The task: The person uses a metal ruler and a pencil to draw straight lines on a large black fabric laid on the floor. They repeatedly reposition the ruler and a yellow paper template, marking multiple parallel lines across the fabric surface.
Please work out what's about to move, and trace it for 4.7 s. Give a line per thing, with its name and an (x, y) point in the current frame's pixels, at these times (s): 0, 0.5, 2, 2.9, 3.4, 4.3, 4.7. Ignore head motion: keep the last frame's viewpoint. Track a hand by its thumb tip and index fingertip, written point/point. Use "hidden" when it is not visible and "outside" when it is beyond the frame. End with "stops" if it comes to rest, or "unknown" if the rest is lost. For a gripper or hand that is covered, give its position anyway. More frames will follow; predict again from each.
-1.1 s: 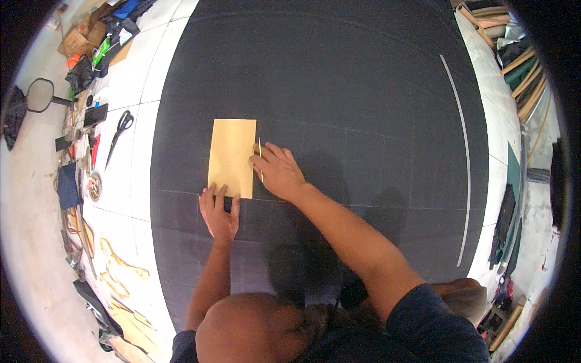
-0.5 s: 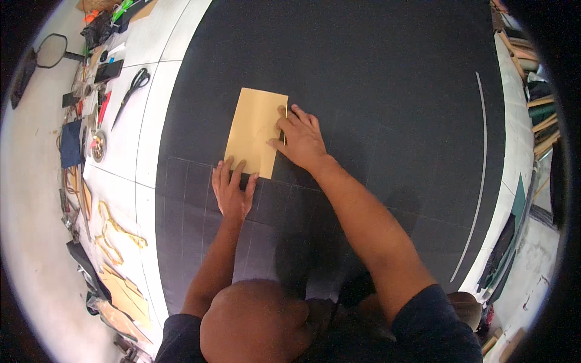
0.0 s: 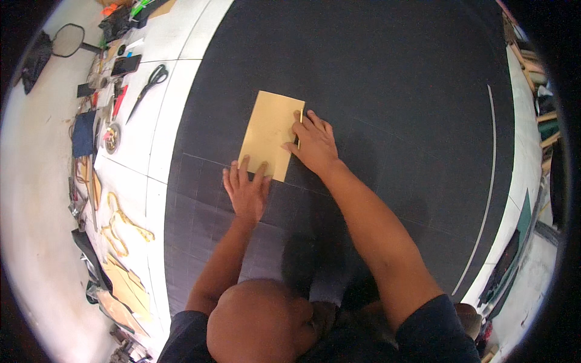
thin yellow pencil: (300, 130) (305, 131) hidden hidden (267, 88) (321, 103) (448, 92)
left hand: (269, 177)/(261, 164) (284, 174)/(271, 156) (288, 173)/(282, 157) (286, 164)/(274, 141) (287, 164)/(277, 137) (285, 161)/(275, 134) (275, 155)/(272, 125)
right hand: (286, 145)/(296, 130) (289, 145)/(299, 132) (237, 162)/(239, 161) (260, 91)/(262, 91) (266, 86)/(268, 84) (321, 97)/(322, 98) (446, 103)/(445, 98)

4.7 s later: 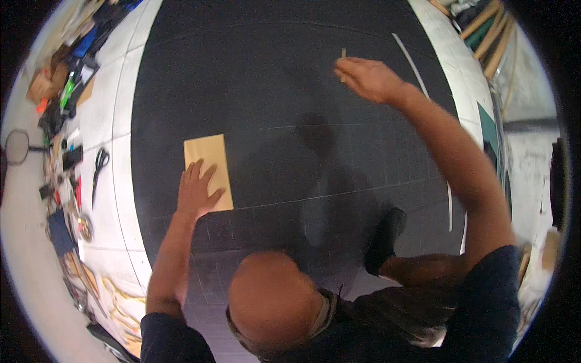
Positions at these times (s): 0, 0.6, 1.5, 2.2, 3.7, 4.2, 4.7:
yellow paper template: (209, 172) (244, 140) (360, 108) (350, 97) stops
thin yellow pencil: (343, 65) (414, 158) (389, 122) (377, 106) (380, 114) stops
left hand: (223, 189)/(210, 164) (256, 145)/(240, 150) (353, 118)/(342, 104) (337, 122)/(332, 98) (339, 127)/(332, 100) stops
right hand: (345, 76)/(345, 72) (411, 165)/(413, 164) (382, 122)/(381, 124) (369, 116)/(372, 113) (368, 126)/(372, 115) (369, 126)/(373, 117) (368, 126)/(379, 122)

